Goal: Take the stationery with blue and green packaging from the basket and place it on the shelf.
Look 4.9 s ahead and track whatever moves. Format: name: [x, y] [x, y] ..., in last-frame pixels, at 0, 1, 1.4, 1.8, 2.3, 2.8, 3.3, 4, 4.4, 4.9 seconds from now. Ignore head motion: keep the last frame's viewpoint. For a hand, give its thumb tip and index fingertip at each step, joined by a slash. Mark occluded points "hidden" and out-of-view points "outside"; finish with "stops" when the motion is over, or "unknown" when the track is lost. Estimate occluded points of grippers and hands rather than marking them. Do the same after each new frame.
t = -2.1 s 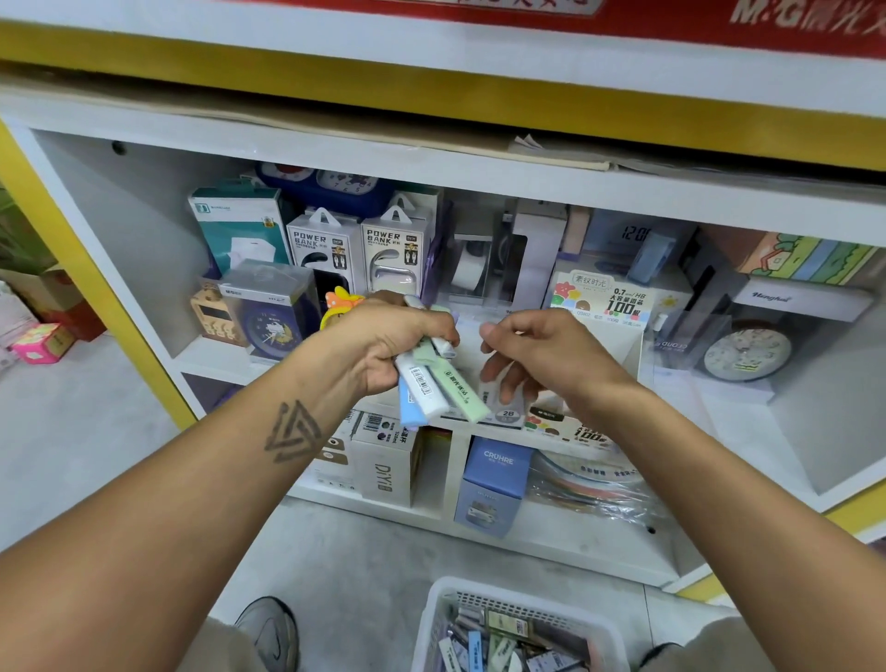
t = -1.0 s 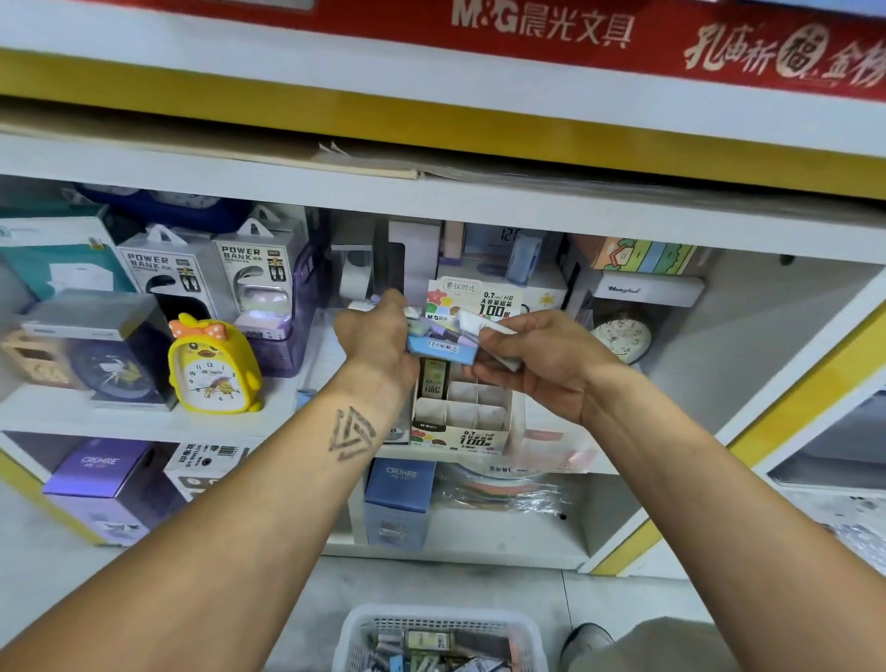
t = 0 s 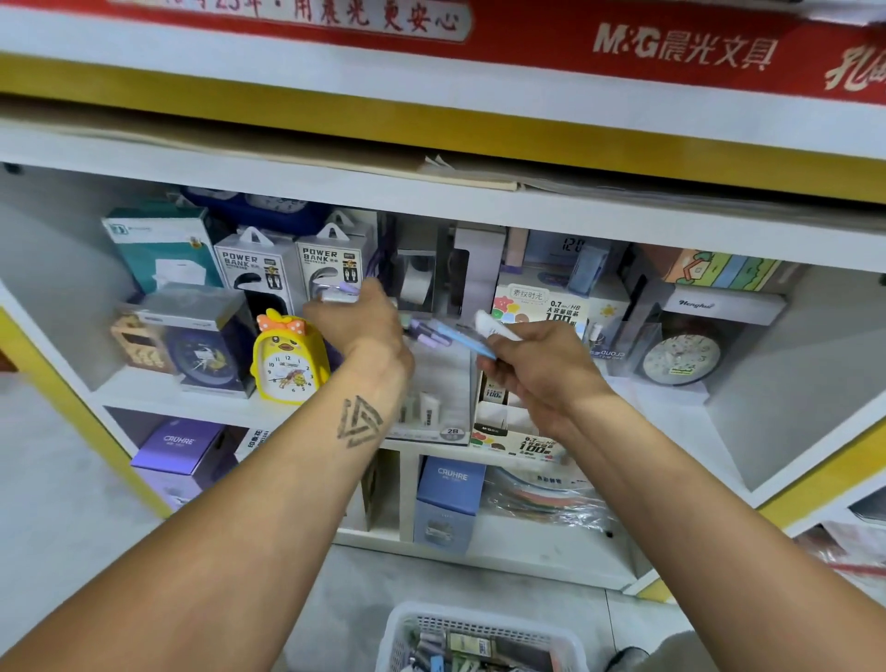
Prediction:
green pencil lead case: hidden hidden [435, 333] [455, 339] [423, 347] [406, 386] stops
white pencil lead case: [496, 328] [426, 329] [421, 336] [403, 327] [335, 327] [342, 339] [371, 352] [429, 371] [429, 392] [427, 397]
blue pencil lead case: [461, 338] [397, 301] [396, 307] hidden hidden hidden [353, 313] [381, 334] stops
purple mechanical pencil: [432, 337] [423, 390] [424, 393] [395, 374] [327, 379] [333, 389] [348, 402] [363, 398] stops
purple mechanical pencil: [424, 328] [409, 389] [409, 388] [382, 372] [313, 374] [318, 385] [335, 397] [350, 394] stops
left hand: [374, 289]/[350, 296] [420, 301]/[413, 309] [421, 316]/[412, 316] [397, 303]/[388, 305] [332, 306]/[329, 312] [339, 318]/[337, 319] [371, 332]/[372, 326] [386, 329]/[380, 324] [384, 333]/[377, 322] [388, 340]/[383, 334]
right hand: [490, 340]/[482, 342] [424, 343]/[405, 315] [413, 361]/[400, 327] [443, 331]/[434, 330] [435, 339]/[436, 317] [414, 369]/[406, 364] [394, 337]/[382, 334] [434, 353]/[429, 341] [435, 379]/[427, 369] [443, 375]/[414, 366]

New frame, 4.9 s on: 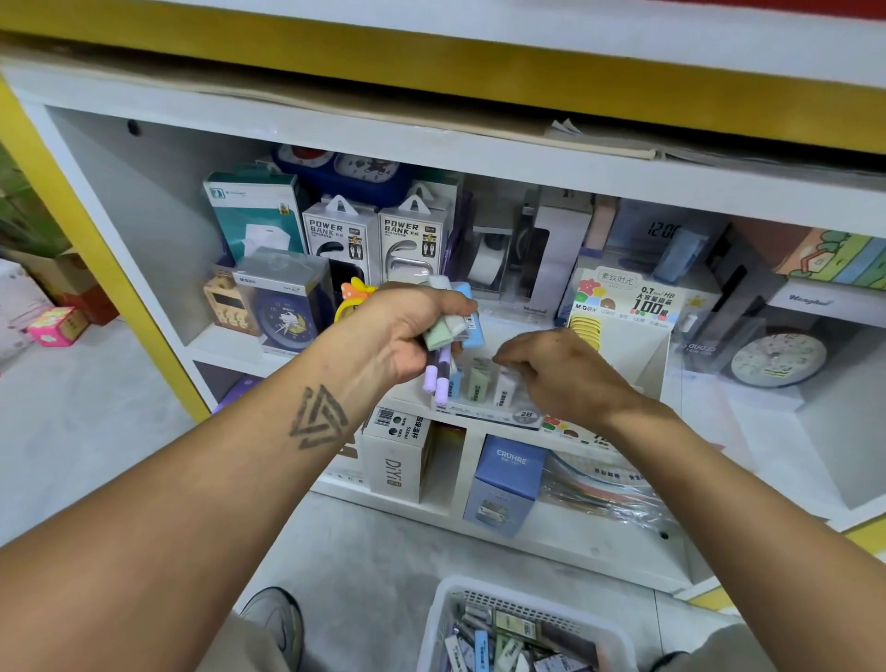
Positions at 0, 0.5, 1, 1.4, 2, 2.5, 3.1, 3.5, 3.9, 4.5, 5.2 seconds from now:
blue pencil lead case: [468, 314] [500, 309] [492, 322] [467, 342] [454, 356] [455, 366] stops
white pencil lead case: hidden hidden hidden hidden hidden [443, 307] [511, 318] [527, 317] [521, 358] [508, 372] [513, 378]
purple mechanical pencil: [443, 378] [438, 371] [415, 374] [406, 377] [401, 378] [430, 387] [469, 376] [461, 384] [468, 369] [472, 362] [562, 293]
purple mechanical pencil: [431, 373] [426, 365] [402, 369] [394, 372] [388, 373] [418, 380] [458, 373] [450, 379] [457, 371] [460, 362] [520, 357]
left hand: [475, 316]/[470, 309] [468, 303]/[471, 301] [441, 310]/[438, 304] [430, 312]/[430, 301] [427, 314]/[424, 305] [472, 301]/[472, 308] [503, 286]/[500, 302] [487, 329]/[484, 320] [474, 318]/[475, 315] [478, 315]/[483, 317] [542, 308]/[544, 304]
right hand: [522, 356]/[492, 346] [495, 342]/[498, 280] [489, 305]/[504, 297] [476, 341]/[466, 327] [458, 344]/[452, 334] [459, 319]/[461, 316] [535, 332]/[527, 322] [558, 314]/[562, 296] [538, 345]/[530, 336] [527, 360]/[501, 353] [647, 300]/[645, 289]

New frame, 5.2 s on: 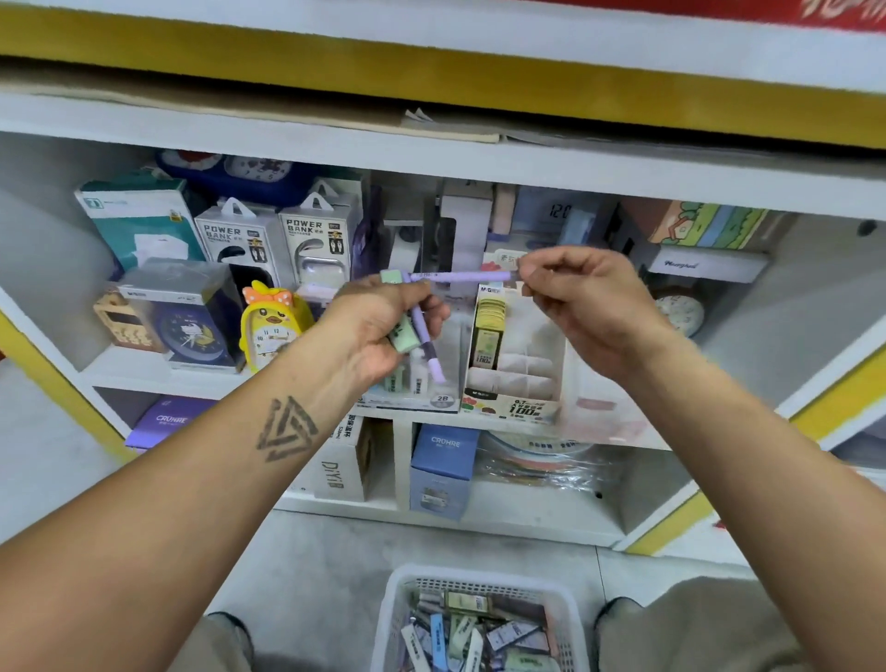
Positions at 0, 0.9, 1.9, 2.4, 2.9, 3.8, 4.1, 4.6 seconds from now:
purple mechanical pencil: [461, 277] [596, 335] [589, 325] stops
purple mechanical pencil: [425, 342] [541, 365] [571, 370] [571, 294] [625, 302] [612, 327] [603, 331] [598, 323]
white pencil lead case: hidden hidden hidden [540, 356] [545, 370] [548, 361] [535, 352] [521, 348]
green pencil lead case: hidden [523, 322] [548, 329] [508, 312] [524, 323] [508, 320] [496, 314] [481, 308]
white pencil lead case: hidden hidden hidden hidden hidden [531, 372] [519, 365] [506, 365]
green pencil lead case: hidden [515, 367] [536, 374] [517, 357] [520, 366] [509, 365] [497, 360] [483, 355]
left hand: [440, 293]/[442, 289] [561, 332]/[551, 325] [586, 336]/[583, 332] [553, 318]/[547, 310] [555, 349]/[549, 327] [548, 340]/[535, 323] [535, 333]/[524, 317] [520, 324]/[511, 312]
right hand: [534, 276]/[530, 266] [638, 315]/[620, 315] [579, 308]/[578, 324] [635, 306]/[628, 297] [664, 272]/[654, 263] [624, 301]/[621, 300] [611, 309]/[609, 307] [615, 308]/[600, 298]

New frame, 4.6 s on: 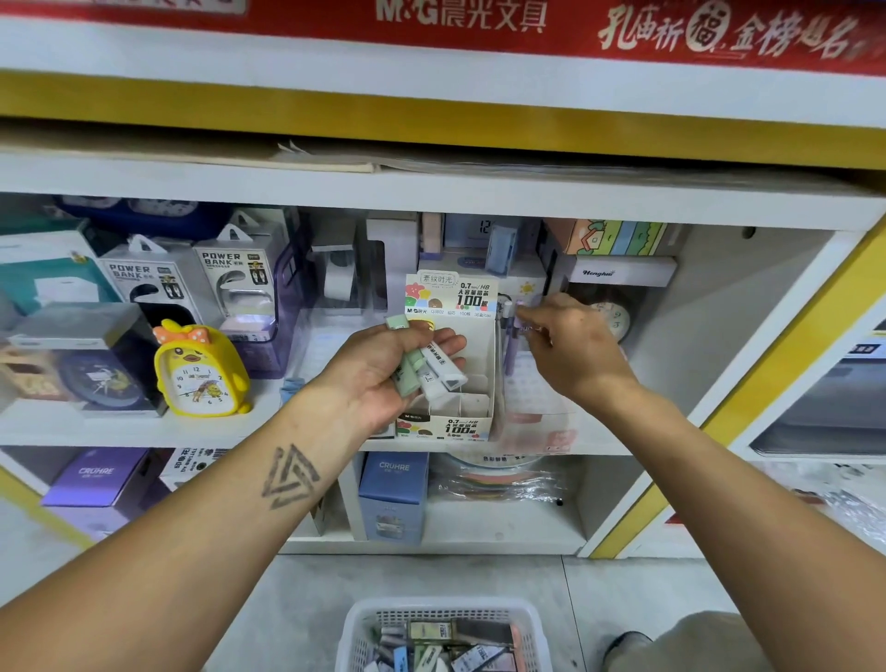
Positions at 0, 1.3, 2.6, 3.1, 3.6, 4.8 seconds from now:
purple mechanical pencil: [516, 337] [508, 321] stops
white pencil lead case: [444, 367] [351, 331] [354, 370] [354, 374] hidden [338, 372]
green pencil lead case: [401, 330] [240, 338] hidden [263, 340] [282, 329] [312, 331]
white pencil lead case: [431, 385] [271, 392] [278, 388] [278, 384] [290, 378] [255, 401]
green pencil lead case: [407, 377] [249, 380] [251, 381] [253, 381] [264, 378] [242, 388]
left hand: [439, 343]/[433, 331] [274, 337]/[278, 328] [276, 363]/[287, 346] [276, 357]/[294, 348] [294, 340]/[301, 330] [269, 353]/[267, 343]
right hand: [534, 320]/[521, 311] [378, 320]/[359, 304] [357, 350]/[357, 353] [361, 357]/[352, 360] [304, 354]/[312, 344] [341, 315]/[332, 303]

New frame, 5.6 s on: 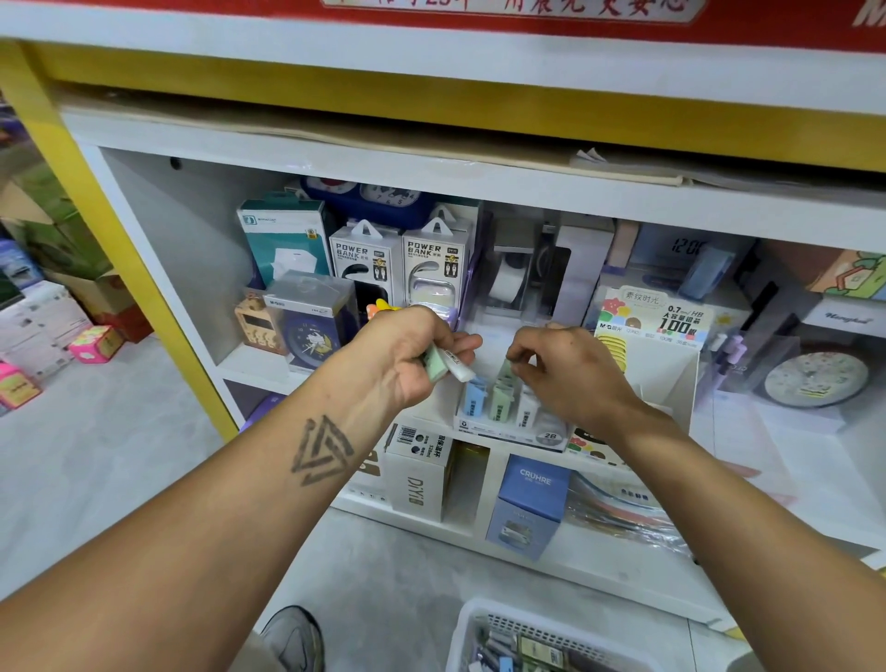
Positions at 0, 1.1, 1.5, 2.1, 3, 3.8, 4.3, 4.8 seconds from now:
white pencil lead case: [458, 366] [516, 310] [545, 315] [534, 343] [535, 365] [536, 376] [536, 376] hidden
green pencil lead case: [433, 363] [463, 358] [482, 377] [475, 387] [476, 362] [503, 359] [516, 343] [509, 371]
left hand: [445, 356]/[457, 332] [499, 309]/[500, 303] [541, 326]/[543, 315] [534, 350]/[525, 339] [481, 339]/[483, 326] [499, 332]/[493, 313] [475, 354]/[493, 339] [468, 409]/[513, 375]
right hand: [517, 361]/[509, 357] [530, 341]/[522, 329] [550, 352]/[527, 344] [545, 320]/[543, 308] [556, 357]/[548, 354] [509, 334]/[502, 315] [526, 331]/[524, 328] [514, 358]/[510, 354]

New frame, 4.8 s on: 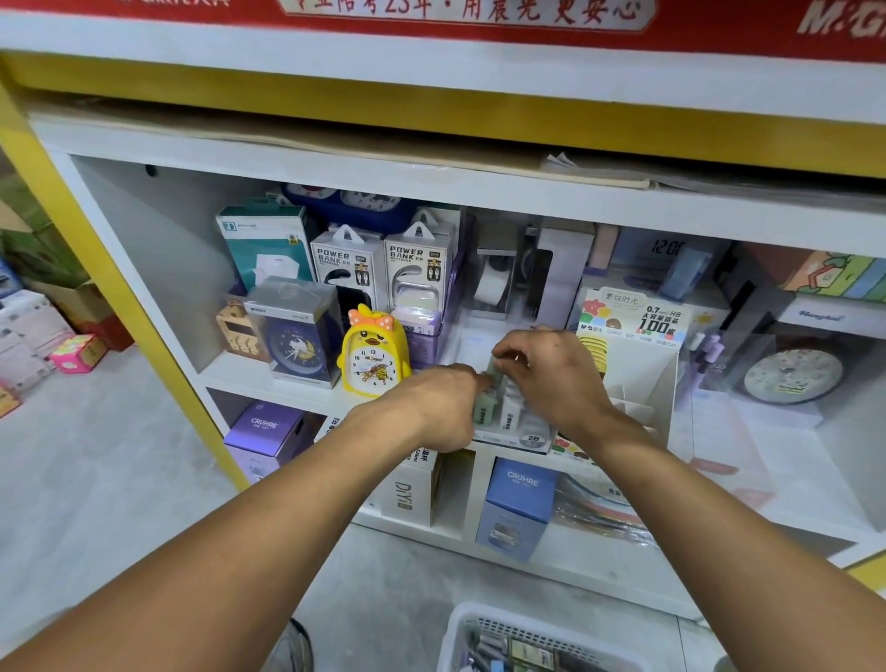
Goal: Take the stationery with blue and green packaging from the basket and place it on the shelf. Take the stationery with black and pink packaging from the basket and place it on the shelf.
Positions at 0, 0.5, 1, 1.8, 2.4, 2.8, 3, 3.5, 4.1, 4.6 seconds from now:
bunch of black and pink lead cases: hidden hidden outside outside outside outside outside outside outside [523, 668]
left hand: [450, 412]/[496, 378] [463, 392]/[490, 354] [571, 610]/[572, 617] outside/[573, 667] outside outside outside outside outside outside
right hand: [496, 360]/[493, 357] [530, 341]/[507, 322] [616, 611]/[601, 621] outside outside outside outside outside outside outside

